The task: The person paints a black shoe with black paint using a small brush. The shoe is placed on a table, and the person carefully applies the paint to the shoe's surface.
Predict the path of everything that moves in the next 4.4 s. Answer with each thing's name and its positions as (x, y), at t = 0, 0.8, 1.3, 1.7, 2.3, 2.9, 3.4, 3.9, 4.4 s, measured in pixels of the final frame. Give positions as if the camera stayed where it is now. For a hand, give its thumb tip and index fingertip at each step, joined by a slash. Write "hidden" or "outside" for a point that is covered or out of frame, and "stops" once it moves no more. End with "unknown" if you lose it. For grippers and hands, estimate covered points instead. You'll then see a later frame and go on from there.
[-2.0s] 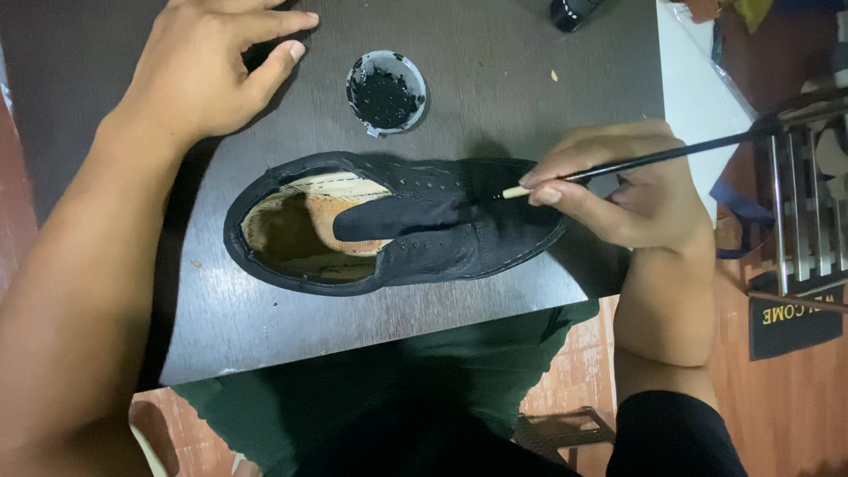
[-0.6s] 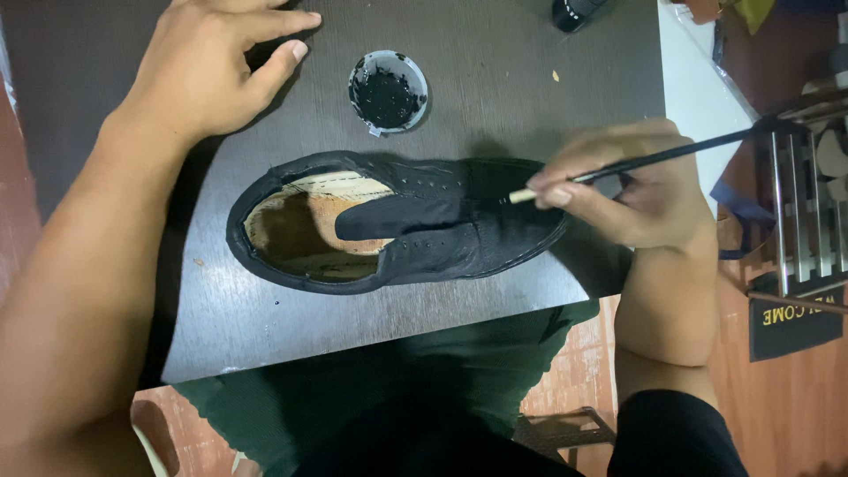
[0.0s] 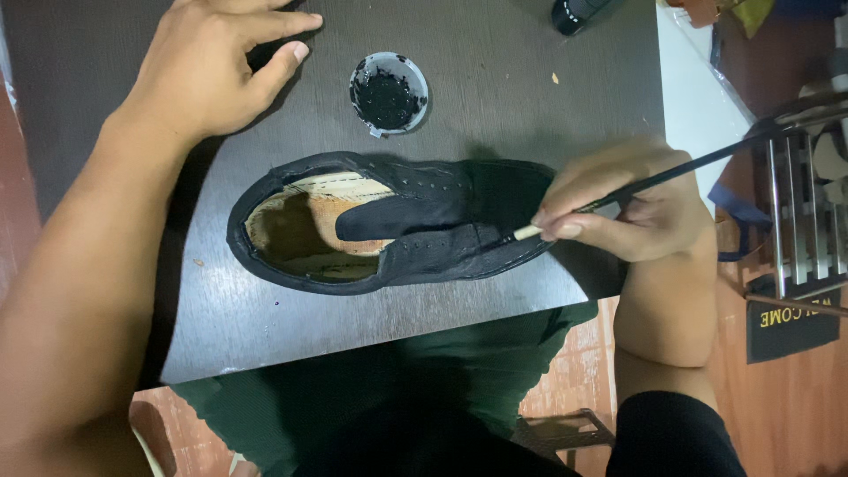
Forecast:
thin black paintbrush: (631, 188) (627, 192) (626, 190) (631, 188) (612, 170) (633, 172) (625, 182) (632, 194) (627, 195)
right hand: (554, 233)/(542, 223) (554, 236)/(538, 224) (547, 237)/(532, 223) (546, 222)/(533, 212) (526, 210)/(515, 203) (553, 206)/(544, 199) (550, 223)/(532, 215) (556, 237)/(544, 224) (553, 239)/(537, 225)

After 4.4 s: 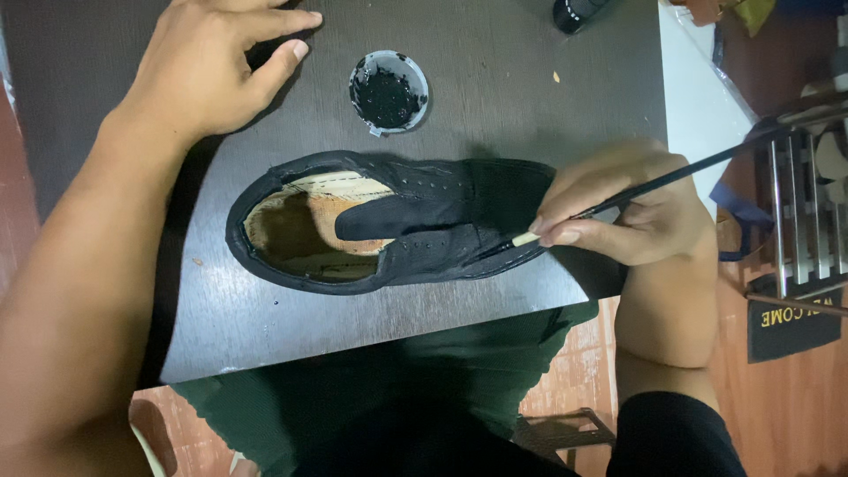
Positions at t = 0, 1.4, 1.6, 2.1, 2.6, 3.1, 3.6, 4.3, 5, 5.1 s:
thin black paintbrush: (628, 195) (623, 190) (628, 166) (626, 168) (625, 174) (628, 166) (629, 168) (627, 161) (621, 181) (617, 182)
right hand: (554, 239)/(537, 225) (545, 232)/(531, 224) (539, 200)/(529, 193) (539, 205)/(528, 198) (539, 208)/(527, 201) (540, 196)/(529, 185) (543, 198)/(532, 187) (533, 192)/(525, 183) (542, 224)/(527, 211) (541, 223)/(519, 210)

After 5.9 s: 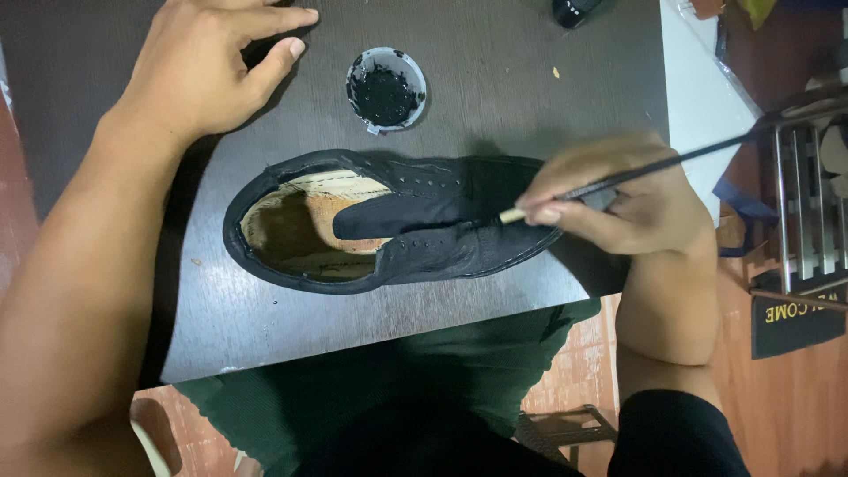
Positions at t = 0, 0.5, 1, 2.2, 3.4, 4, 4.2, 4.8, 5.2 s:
thin black paintbrush: (617, 178) (609, 171) (630, 184) (630, 159) (627, 161) (630, 164) (629, 168) (631, 179) (629, 177)
right hand: (542, 220)/(522, 210) (530, 218)/(514, 204) (550, 224)/(534, 212) (542, 190)/(531, 179) (536, 198)/(525, 187) (543, 200)/(530, 189) (541, 206)/(527, 197) (546, 215)/(532, 205) (551, 215)/(533, 204)

